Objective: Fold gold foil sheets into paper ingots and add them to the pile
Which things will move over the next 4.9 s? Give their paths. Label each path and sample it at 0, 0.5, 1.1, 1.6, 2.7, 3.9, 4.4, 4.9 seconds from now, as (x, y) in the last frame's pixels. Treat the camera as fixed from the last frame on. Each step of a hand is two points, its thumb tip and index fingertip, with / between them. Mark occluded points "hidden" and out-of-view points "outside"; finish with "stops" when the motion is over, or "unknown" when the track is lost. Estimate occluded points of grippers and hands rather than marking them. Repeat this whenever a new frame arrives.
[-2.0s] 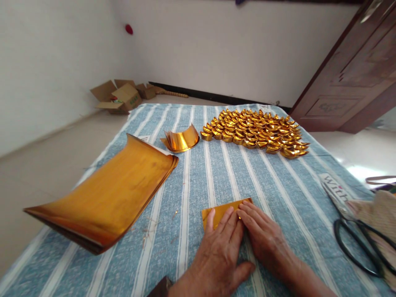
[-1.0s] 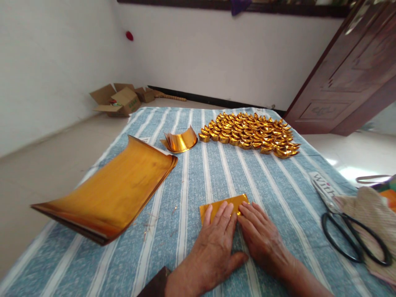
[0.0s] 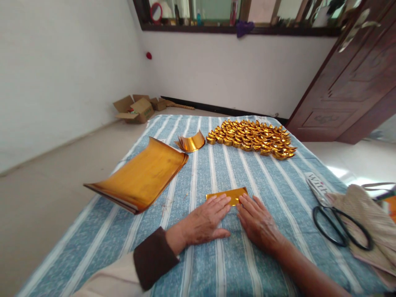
left hand: (229, 237)/(232, 209) (212, 232)/(216, 213) (210, 231)/(214, 214) (210, 232)/(215, 214) (211, 232)/(215, 215) (214, 206)/(216, 209) (215, 207)/(216, 210) (214, 201)/(211, 206)
right hand: (241, 214)/(236, 207) (241, 214)/(235, 206) (245, 211)/(240, 205) (249, 207)/(247, 202) (235, 205)/(236, 192) (226, 208)/(225, 206) (227, 203)/(228, 208) (229, 203)/(228, 206)

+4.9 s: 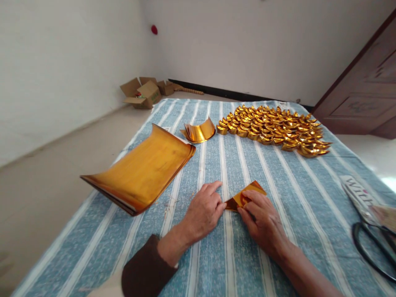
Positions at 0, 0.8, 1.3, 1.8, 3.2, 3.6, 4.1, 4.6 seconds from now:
left hand: (224, 203)/(221, 209) (237, 225)/(242, 217) (239, 224)/(242, 216) (239, 224)/(240, 218) (238, 224)/(242, 219) (239, 224)/(242, 219) (238, 224)/(243, 214) (237, 226)/(242, 213)

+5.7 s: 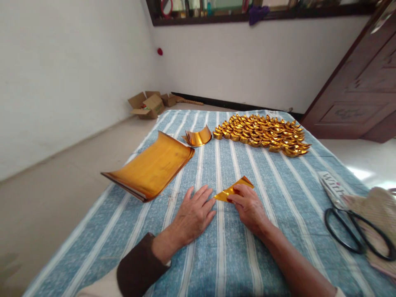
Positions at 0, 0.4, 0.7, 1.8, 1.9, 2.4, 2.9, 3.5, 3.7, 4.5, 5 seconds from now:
small folded gold foil sheet: (234, 190) (235, 190) (235, 189) (231, 176) stops
left hand: (214, 210)/(216, 202) (213, 211)/(216, 203) (215, 203)/(216, 201) (206, 191)/(215, 186) (207, 191)/(215, 189) (207, 193)/(214, 194) (209, 193)/(215, 193) (209, 192)/(215, 192) (209, 193)/(215, 192) (209, 192)/(215, 192) (216, 191)/(223, 186)
right hand: (235, 199)/(227, 200) (236, 200)/(227, 201) (234, 199)/(225, 200) (226, 183)/(223, 182) stops

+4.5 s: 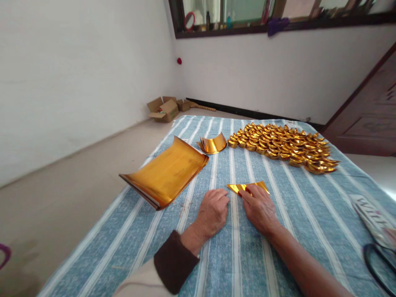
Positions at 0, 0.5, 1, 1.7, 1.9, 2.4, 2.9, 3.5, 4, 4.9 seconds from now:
small folded gold foil sheet: (247, 188) (246, 188) (241, 192) (246, 198) (244, 204) (240, 209) (236, 212) (237, 210) (237, 204) (236, 202)
left hand: (224, 203)/(230, 204) (233, 204)/(240, 198) (239, 209)/(238, 200) (237, 206)/(237, 197) (236, 206)/(237, 197) (234, 206)/(241, 198) (234, 202)/(237, 200) (235, 229)/(236, 225) (232, 219)/(233, 222) (226, 209)/(224, 217)
right hand: (244, 195)/(239, 195) (242, 196)/(239, 196) (253, 190)/(250, 192) (257, 193)/(253, 195) (252, 200)/(247, 203) (251, 198)/(243, 198) (245, 206)/(239, 207) (241, 222)/(239, 212) (240, 218)/(238, 213) (240, 210)/(240, 214)

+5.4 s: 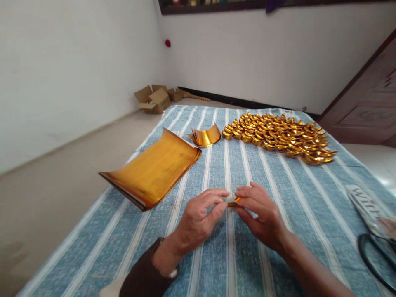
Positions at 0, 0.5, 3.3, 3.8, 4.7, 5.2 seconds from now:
small folded gold foil sheet: (234, 203) (226, 222) (212, 247) (213, 259) stops
black-handled scissors: (374, 236) (374, 236) hidden (286, 263) (288, 265) (289, 266)
left hand: (223, 205)/(228, 210) (230, 202)/(233, 202) (234, 219)/(231, 220) (241, 234)/(236, 233) stops
right hand: (237, 207)/(232, 209) (231, 211)/(235, 218) unknown

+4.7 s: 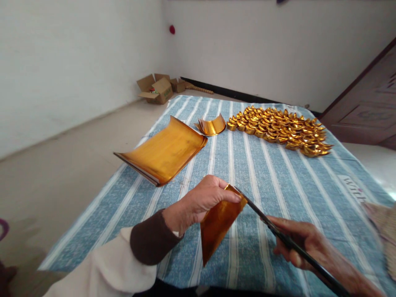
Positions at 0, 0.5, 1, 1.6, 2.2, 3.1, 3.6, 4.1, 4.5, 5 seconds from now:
small folded gold foil sheet: (220, 221) (220, 222) (220, 222) (219, 222) (219, 223) (216, 211) (207, 197) (187, 165) (227, 173) (243, 184)
black-handled scissors: (280, 234) (280, 235) (281, 235) (281, 235) (281, 235) (330, 229) (366, 225) stops
left hand: (242, 203)/(237, 202) (241, 203)/(237, 203) (243, 204)/(236, 205) (242, 206)/(235, 206) (243, 206)/(235, 205) (233, 184)/(233, 186) (218, 175)/(218, 172) (194, 138)/(195, 136) (233, 152)/(233, 152) (238, 195)/(239, 201)

